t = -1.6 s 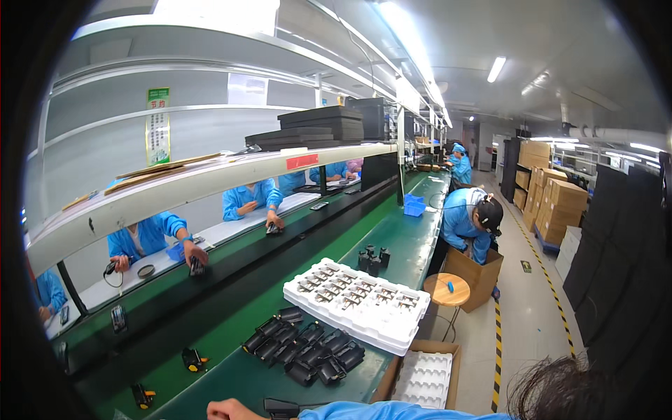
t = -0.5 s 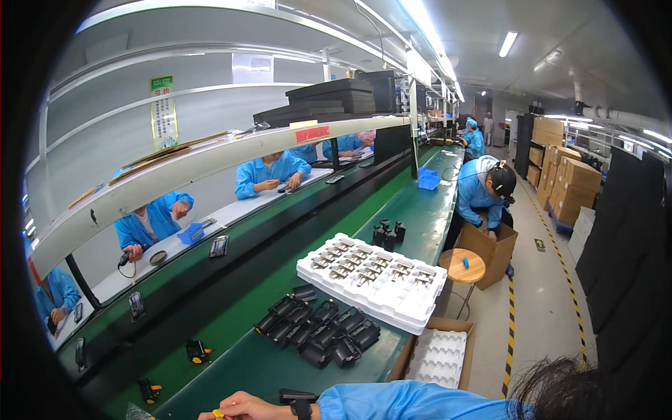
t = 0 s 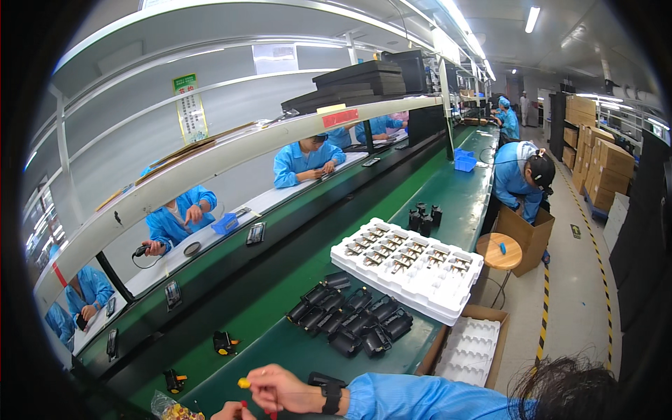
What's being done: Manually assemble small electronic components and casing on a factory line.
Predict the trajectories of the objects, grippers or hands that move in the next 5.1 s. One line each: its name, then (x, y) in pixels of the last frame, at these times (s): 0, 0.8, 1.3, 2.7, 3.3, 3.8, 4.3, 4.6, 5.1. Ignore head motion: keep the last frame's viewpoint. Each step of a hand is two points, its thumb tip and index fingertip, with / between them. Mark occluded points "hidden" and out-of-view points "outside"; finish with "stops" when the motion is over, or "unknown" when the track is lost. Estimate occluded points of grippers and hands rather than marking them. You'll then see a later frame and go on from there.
black plastic casing: hidden hidden (231, 386) (240, 401) (246, 394) (249, 408) (229, 399) stops
yellow round cap: (244, 383) (284, 321) (258, 363) (252, 413) (254, 408) (248, 419) hidden hidden hidden
left hand: (249, 408)/(247, 408) (303, 338)/(304, 341) (246, 391)/(246, 390) (258, 408)/(263, 406) (255, 401)/(259, 400) (239, 401)/(255, 403) (245, 397)/(248, 403) (247, 400)/(252, 404) (252, 396)/(253, 397)
right hand: (251, 376)/(261, 390) (295, 318)/(295, 332) (268, 359)/(271, 368) (264, 408)/(252, 391) (260, 399)/(255, 387) (265, 418)/(240, 383) (396, 261)/(399, 252) (403, 260)/(411, 255) (357, 288)/(364, 294)

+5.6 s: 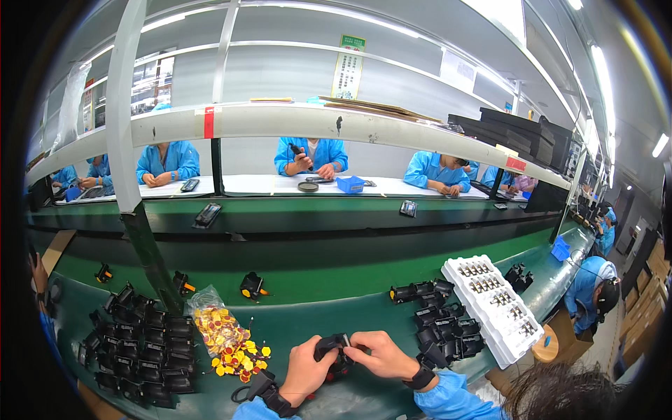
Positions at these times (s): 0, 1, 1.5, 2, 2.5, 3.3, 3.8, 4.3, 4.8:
black plastic casing: (332, 349) hidden hidden hidden (339, 319) (330, 277) stops
yellow round cap: hidden hidden hidden hidden hidden hidden hidden (303, 341) (333, 346)
left hand: (338, 351)/(329, 351) (319, 345)/(315, 341) unknown
right hand: (347, 351)/(355, 353) (328, 353)/(328, 351) (340, 343)/(345, 356) (326, 347)/(328, 360) (346, 315)/(346, 325) (343, 336)/(347, 340) (339, 342)/(345, 347) (328, 350)/(325, 357) (341, 341)/(339, 349)

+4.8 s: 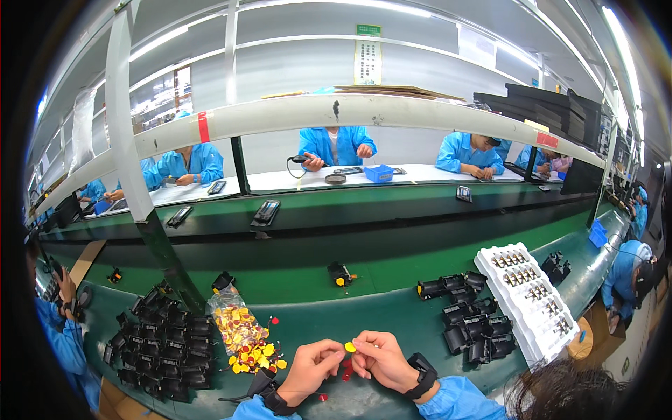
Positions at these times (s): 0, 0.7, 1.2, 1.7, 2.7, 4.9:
yellow round cap: (350, 346) (339, 345) (380, 311) (371, 306) hidden hidden
left hand: (342, 354)/(346, 353) (329, 356)/(328, 357) (362, 359)/(358, 355) (360, 367)/(364, 355) (444, 348)/(439, 337) (320, 340)/(315, 341)
right hand: (358, 342)/(355, 350) (346, 337)/(350, 351) (385, 307)/(384, 320) (381, 301)/(377, 312) (370, 310)/(368, 316) (338, 347)/(343, 344)

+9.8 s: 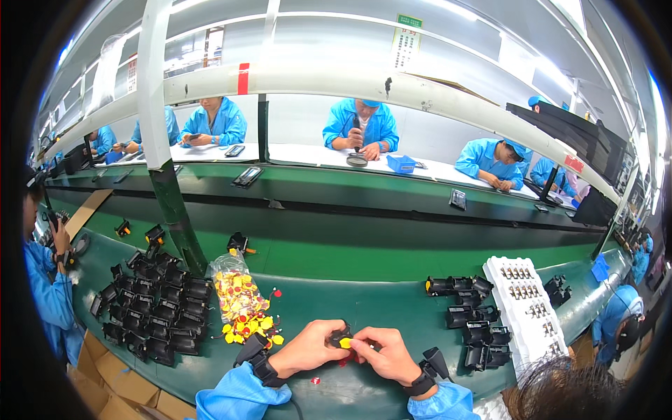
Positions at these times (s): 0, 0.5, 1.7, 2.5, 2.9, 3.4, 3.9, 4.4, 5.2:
black plastic casing: (339, 337) (342, 335) (364, 334) (343, 321) (338, 317) (334, 322) (334, 321) (338, 328) (342, 336)
yellow round cap: (345, 342) (345, 343) (359, 349) hidden hidden hidden hidden hidden hidden
small metal component: hidden hidden hidden hidden hidden (514, 282) (506, 273) (360, 322) (356, 324)
left hand: (351, 352)/(345, 344) (354, 351)/(348, 344) (361, 336)/(362, 342) (339, 328)/(337, 323) (336, 321)/(335, 317) (333, 321)/(333, 316) (338, 319)/(337, 317) (344, 326)/(333, 325) (347, 332)/(338, 332)
right hand: (354, 341)/(353, 344) (352, 341)/(355, 343) (360, 338)/(362, 321) (401, 334)/(399, 302) (514, 283)/(516, 278) (505, 292)/(513, 292) (502, 270)/(508, 277) (356, 331)/(362, 331) (353, 333)/(360, 340)

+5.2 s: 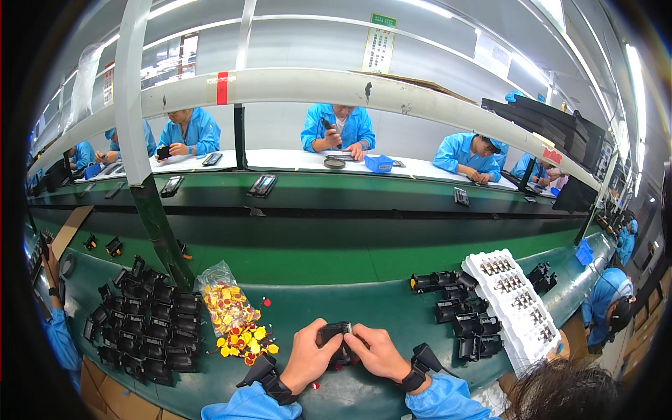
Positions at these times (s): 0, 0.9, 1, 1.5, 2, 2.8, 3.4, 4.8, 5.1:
black plastic casing: (336, 341) (365, 334) (362, 336) (371, 338) (339, 362) (346, 263) (365, 254) stops
yellow round cap: hidden hidden hidden (377, 355) (359, 304) (348, 272) (366, 263) stops
left hand: (340, 337)/(330, 338) (351, 354)/(337, 315) (350, 356)/(335, 317) (347, 358)/(335, 319) (355, 365)/(338, 329) (347, 340)/(338, 343) (277, 353)/(268, 347) (324, 335)/(326, 345) (331, 341)/(332, 350)
right hand: (346, 338)/(353, 343) (352, 335)/(355, 348) (350, 337)/(352, 351) (347, 343)/(345, 355) (350, 345)/(350, 359) (363, 252)/(374, 260) (363, 314)/(370, 322) (331, 341)/(325, 344) (335, 348)/(337, 359)

